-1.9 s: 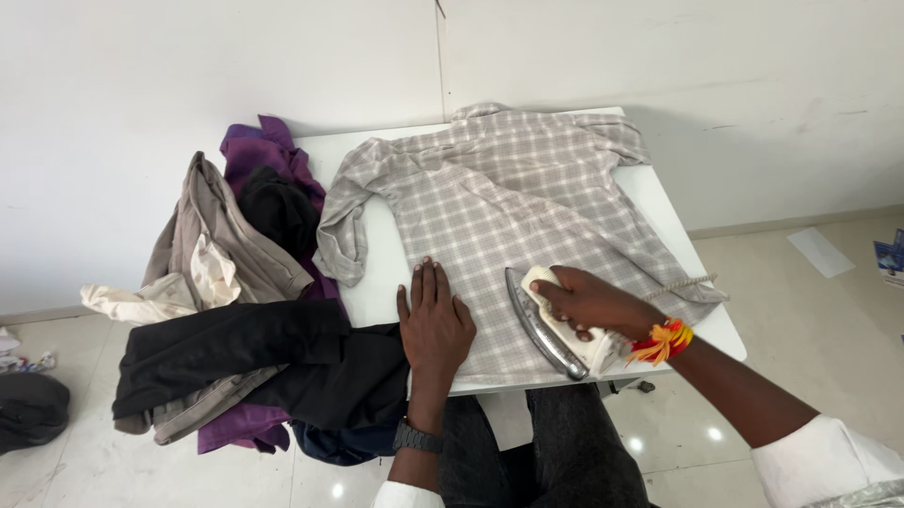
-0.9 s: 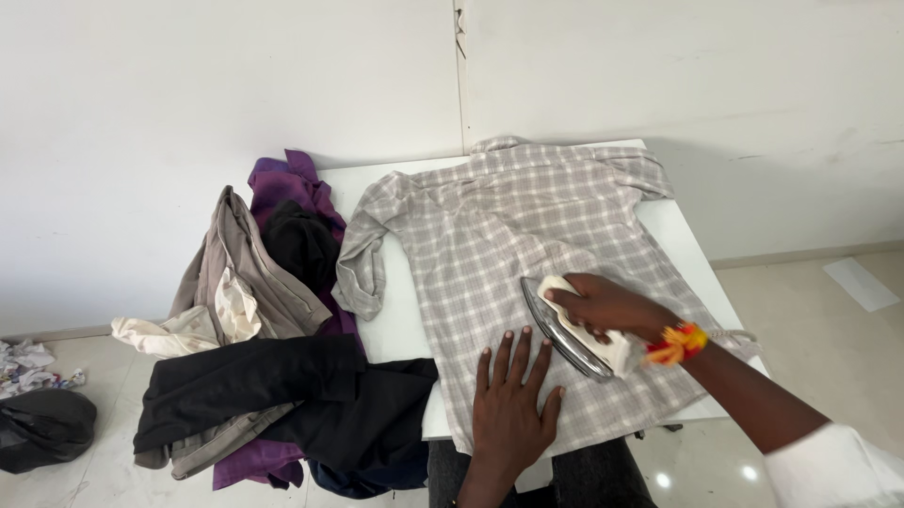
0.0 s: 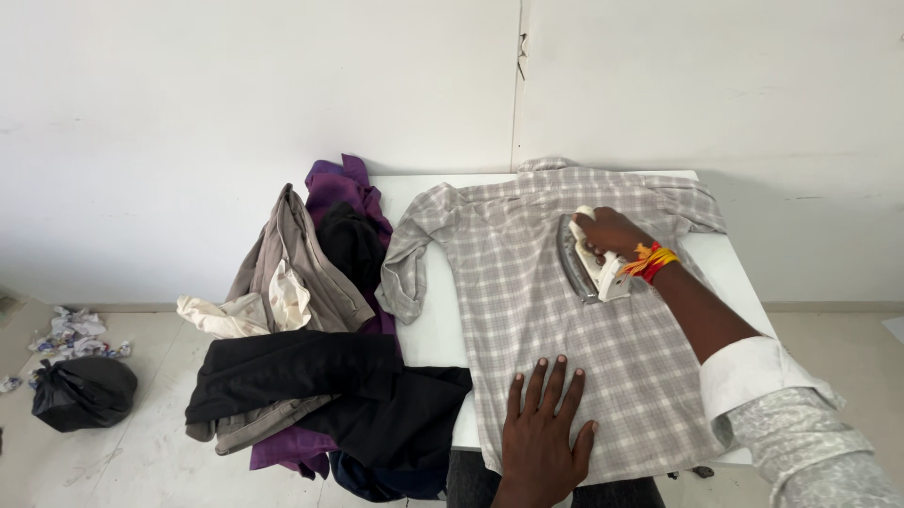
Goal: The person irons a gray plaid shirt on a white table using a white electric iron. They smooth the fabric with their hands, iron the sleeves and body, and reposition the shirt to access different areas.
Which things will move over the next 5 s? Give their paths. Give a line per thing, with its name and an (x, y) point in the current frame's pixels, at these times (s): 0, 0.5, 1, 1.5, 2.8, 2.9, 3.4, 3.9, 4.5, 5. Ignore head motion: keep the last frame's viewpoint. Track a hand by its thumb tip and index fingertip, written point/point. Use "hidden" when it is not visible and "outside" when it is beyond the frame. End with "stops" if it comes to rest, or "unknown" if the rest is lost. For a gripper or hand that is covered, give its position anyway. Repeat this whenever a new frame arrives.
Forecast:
white electric iron: (592, 258) (754, 296) (735, 287) (717, 278) stops
gray plaid shirt: (572, 310) (572, 310) (572, 310) (572, 310) (608, 288) (612, 290) (630, 309) (632, 314) (620, 291) (614, 270)
left hand: (593, 419)/(577, 371) (596, 372)/(570, 325) (577, 395)/(557, 344) (534, 298)/(527, 274) (473, 226)/(446, 222) (471, 223)/(444, 220) (539, 172)/(525, 163) (467, 240)/(448, 228) (409, 276)/(396, 283) (395, 259)/(404, 267)
right hand: (576, 217)/(585, 232) (741, 251)/(739, 275) (716, 246)/(726, 269) (693, 225)/(718, 240) (627, 179)/(631, 168) (637, 181)/(645, 175) (602, 213)/(583, 195) (686, 170)/(667, 165) (631, 151)/(626, 150) (620, 141)/(616, 147)

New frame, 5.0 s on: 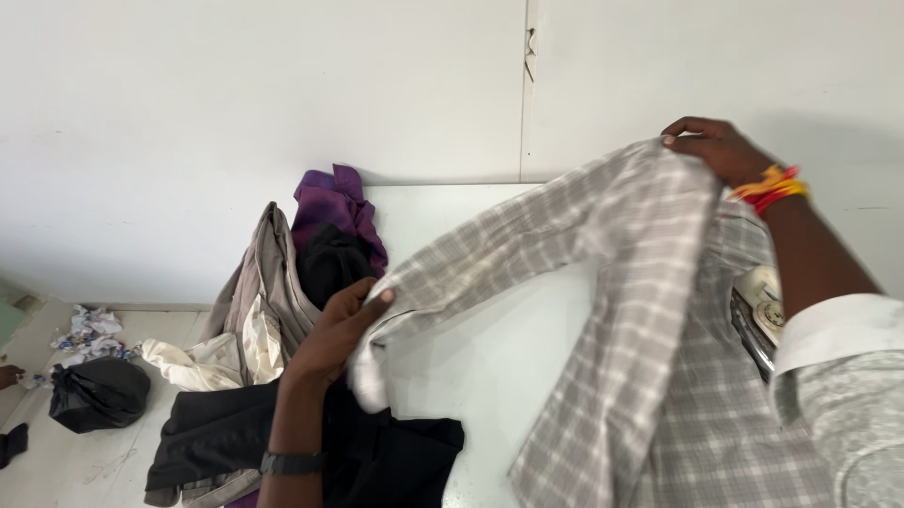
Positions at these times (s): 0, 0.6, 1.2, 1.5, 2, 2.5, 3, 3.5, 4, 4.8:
gray plaid shirt: (650, 317) (662, 345) (653, 333) (653, 333) (653, 333) (653, 333) (653, 333) (653, 333) (650, 332) (661, 328)
left hand: (387, 298)/(400, 302) (401, 313)/(386, 300) (572, 278)/(561, 243) (560, 296)/(516, 241) (563, 288)/(515, 235) (475, 261)/(465, 255) (432, 260)/(427, 252) (436, 332)/(424, 298) (394, 345)/(393, 338) (497, 288)/(480, 263)
right hand: (668, 146)/(663, 152) (637, 184)/(635, 168) (604, 241)/(613, 211) (589, 251)/(598, 202) (604, 218)/(609, 187) (623, 219)/(625, 189) (635, 256)/(633, 224) (618, 246)/(618, 211) (627, 240)/(632, 208) (626, 235)/(636, 204)

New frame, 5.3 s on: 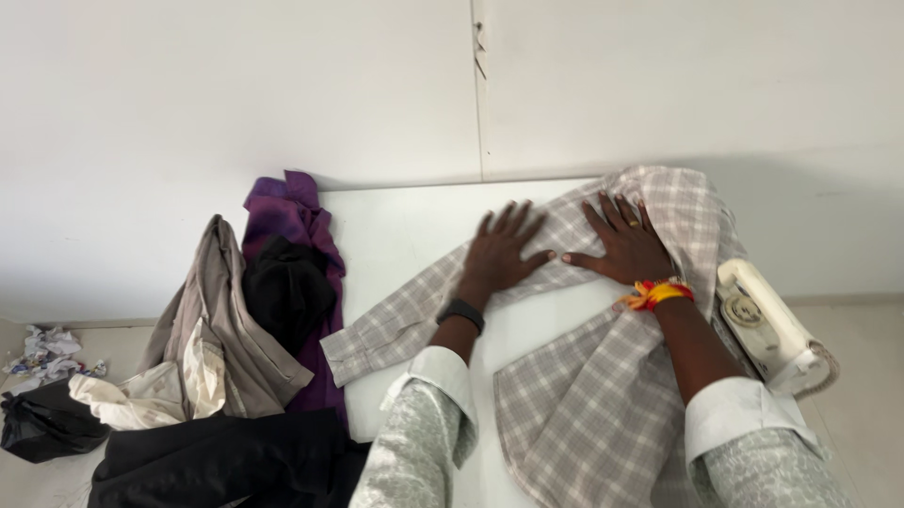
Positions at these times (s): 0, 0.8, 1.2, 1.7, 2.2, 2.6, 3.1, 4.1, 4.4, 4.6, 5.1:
white electric iron: (760, 327) (760, 327) (760, 327) (760, 327) (760, 327) (760, 327) (760, 327) (778, 348) outside (903, 297) (572, 255)
left hand: (552, 255)/(543, 214) (564, 278)/(514, 226) (499, 303)/(443, 255) (591, 240)/(592, 212) (571, 253)/(539, 210) (496, 290)/(463, 247) (438, 311)/(407, 272) (458, 314)/(415, 268) (460, 317)/(417, 269) (460, 320)/(415, 272) (437, 325)/(434, 311)
right hand: (565, 262)/(586, 202) (595, 231)/(594, 202) (592, 233)/(590, 202) (595, 232)/(598, 196) (593, 229)/(598, 197) (593, 230)/(597, 196) (592, 224)/(597, 192) (789, 330)/(807, 341) outside (901, 262)/outside (539, 257)/(566, 231)

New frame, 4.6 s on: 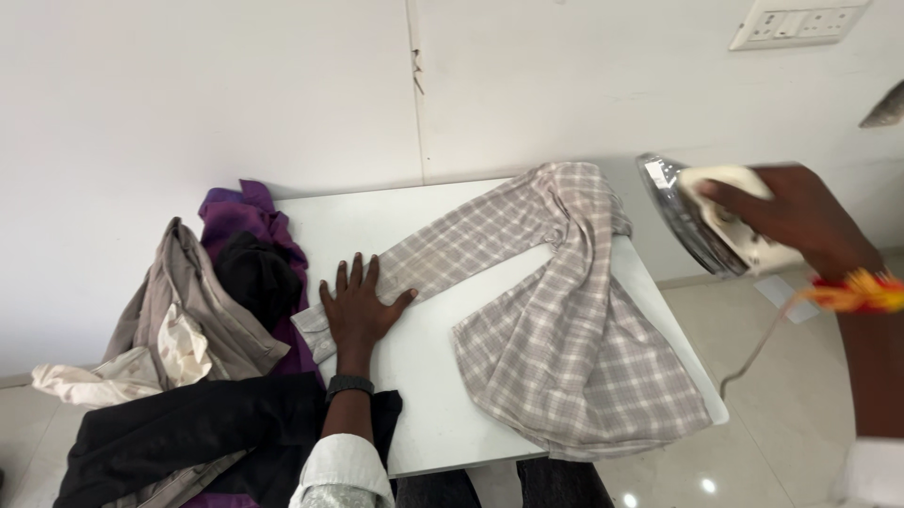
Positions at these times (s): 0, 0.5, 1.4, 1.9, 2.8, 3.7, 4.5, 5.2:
white electric iron: (713, 219) (504, 229) (466, 252) (460, 236) (518, 204) (489, 236) stops
left hand: (417, 295)/(372, 259) (399, 296)/(395, 285) (399, 301)/(393, 282) (400, 302)/(390, 271) (406, 301)/(385, 269) stops
right hand: (707, 194)/(721, 204) (479, 232)/(498, 212) (442, 255)/(465, 236) (428, 231)/(462, 224) (516, 163)/(519, 179) (494, 196)/(497, 206) (487, 184)/(492, 192) (491, 188)/(496, 198)

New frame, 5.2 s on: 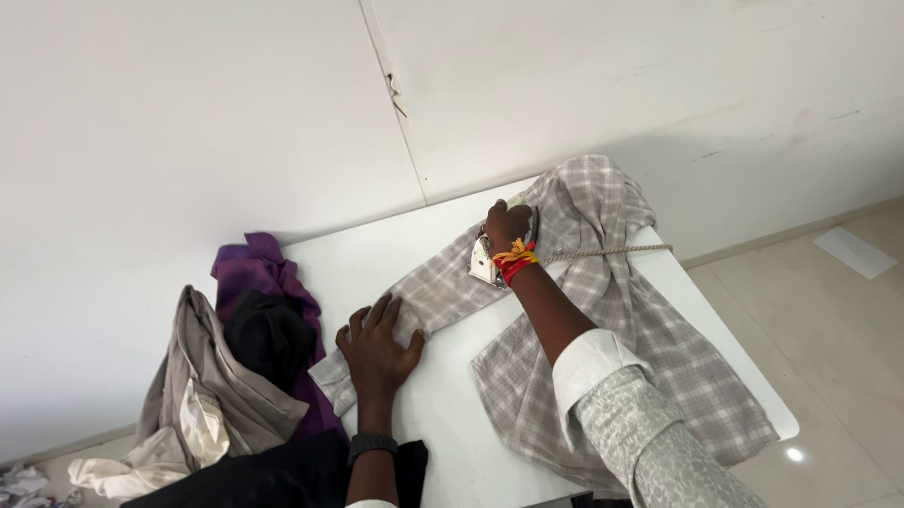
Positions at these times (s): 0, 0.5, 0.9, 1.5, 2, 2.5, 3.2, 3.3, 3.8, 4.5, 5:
white electric iron: (501, 244) (521, 208) (563, 189) (587, 234) (514, 245) (493, 243) (497, 227) (494, 234) (497, 239) (480, 267) (472, 250)
left hand: (420, 335)/(395, 300) (412, 336)/(389, 302) (484, 274)/(477, 246) (479, 279)/(461, 249) (474, 277)/(459, 248) (464, 277)/(453, 244) (463, 274)/(451, 240) (465, 274)/(453, 241) (466, 274)/(455, 241) (458, 238)/(443, 223) (477, 231)/(465, 199)
right hand: (500, 199)/(507, 208) (504, 174)/(514, 194) (534, 158)/(548, 171) (553, 212)/(583, 209) (510, 202)/(511, 215) (489, 200)/(495, 208) (498, 185)/(505, 197) (496, 194)/(517, 202) (496, 198)/(516, 211) (476, 237)/(473, 241) (536, 245)/(537, 212)

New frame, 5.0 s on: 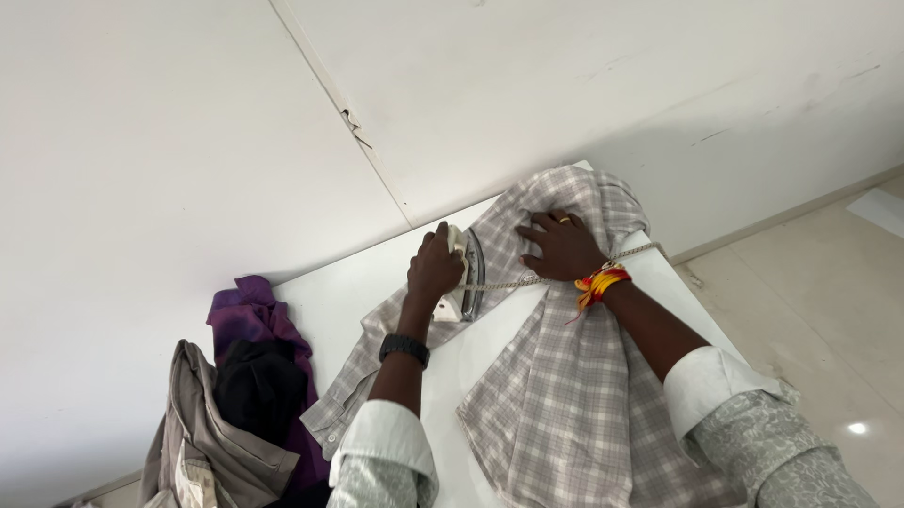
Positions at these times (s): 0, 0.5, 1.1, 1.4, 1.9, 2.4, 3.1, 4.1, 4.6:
white electric iron: (456, 275) (484, 267) (475, 279) (471, 278) (467, 268) (453, 260) (465, 251) (477, 281) (476, 290)
left hand: (458, 255)/(443, 222) (479, 252)/(480, 214) (470, 264)/(479, 228) (466, 266)/(469, 229) (462, 245)/(455, 215) (444, 243)/(434, 212) (456, 238)/(421, 227) (362, 383)/(363, 353) (351, 391)/(349, 354)
right hand: (523, 261)/(521, 226) (529, 273)/(522, 225) (532, 271)/(524, 222) (531, 274)/(523, 220) (531, 273)/(521, 225) (530, 276)/(521, 226) (476, 204)/(490, 212) (460, 298)/(472, 269) (459, 306)/(468, 276)

